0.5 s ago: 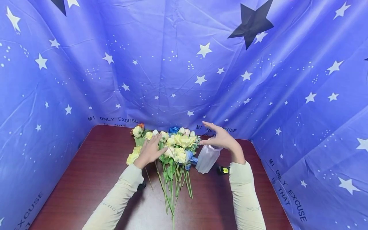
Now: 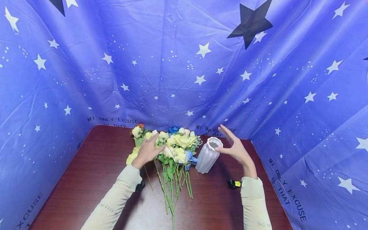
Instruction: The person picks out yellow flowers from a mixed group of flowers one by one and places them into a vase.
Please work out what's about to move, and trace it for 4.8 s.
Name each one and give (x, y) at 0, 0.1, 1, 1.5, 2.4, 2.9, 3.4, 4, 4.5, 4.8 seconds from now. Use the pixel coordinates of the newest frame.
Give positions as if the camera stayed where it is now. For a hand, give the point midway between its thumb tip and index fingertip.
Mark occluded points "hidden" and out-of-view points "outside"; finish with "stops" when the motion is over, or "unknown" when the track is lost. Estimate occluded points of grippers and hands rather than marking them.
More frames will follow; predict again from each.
left hand: (166, 139) (165, 138) (161, 141) (161, 145) (156, 163) (159, 165) (161, 165) stops
right hand: (223, 137) (224, 139) (220, 150) (218, 157) (217, 157) (217, 158) (218, 159) stops

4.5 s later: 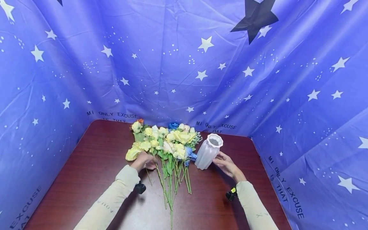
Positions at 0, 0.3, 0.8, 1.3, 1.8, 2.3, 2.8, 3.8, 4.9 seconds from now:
yellow flower stem with three blooms: (154, 144) (154, 144) (154, 144) (156, 142) (159, 138) (165, 132) (166, 127) (169, 114) (178, 92)
left hand: (161, 163) (161, 162) (163, 166) (163, 163) (165, 161) (166, 154) (167, 148) (172, 134) (188, 115)

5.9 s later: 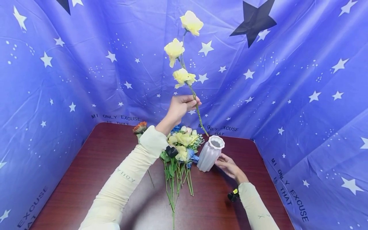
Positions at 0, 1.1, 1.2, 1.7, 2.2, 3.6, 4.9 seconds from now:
yellow flower stem with three blooms: (184, 77) (217, 89) (218, 90) (226, 102) (227, 108) (236, 124) (237, 129)
left hand: (203, 101) (223, 112) (224, 113) (227, 122) (227, 127) (230, 140) (227, 143)

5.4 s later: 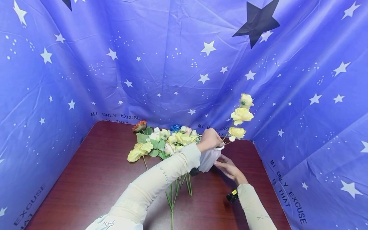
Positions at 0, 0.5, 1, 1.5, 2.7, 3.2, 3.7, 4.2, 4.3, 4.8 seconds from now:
left hand: (228, 144) (227, 144) (224, 141) (222, 138) (200, 138) (189, 148) (182, 157) (181, 162) (179, 161) (180, 165)

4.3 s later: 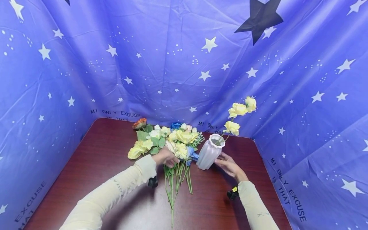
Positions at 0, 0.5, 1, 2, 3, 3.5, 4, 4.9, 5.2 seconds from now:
yellow flower stem with two blooms: (181, 151) (181, 151) (181, 152) (180, 148) (172, 139) (173, 135) (178, 128) (197, 111) (202, 107)
left hand: (179, 159) (180, 163) (184, 167) (183, 163) (174, 156) (175, 151) (180, 144) (202, 128) (210, 124)

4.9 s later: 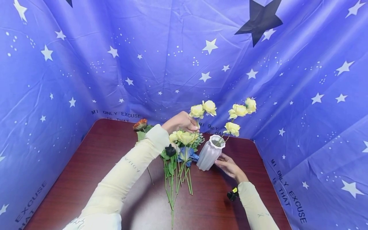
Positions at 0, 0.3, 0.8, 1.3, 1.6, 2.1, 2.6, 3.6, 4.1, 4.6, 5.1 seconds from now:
yellow flower stem with two blooms: (197, 112) (203, 108) (212, 105) (218, 106) (219, 108) (220, 115) (216, 118) (217, 122) stops
left hand: (203, 129) (210, 125) (218, 121) (222, 121) (224, 121) (224, 128) (222, 131) (221, 135) (219, 134) (214, 130) (204, 131)

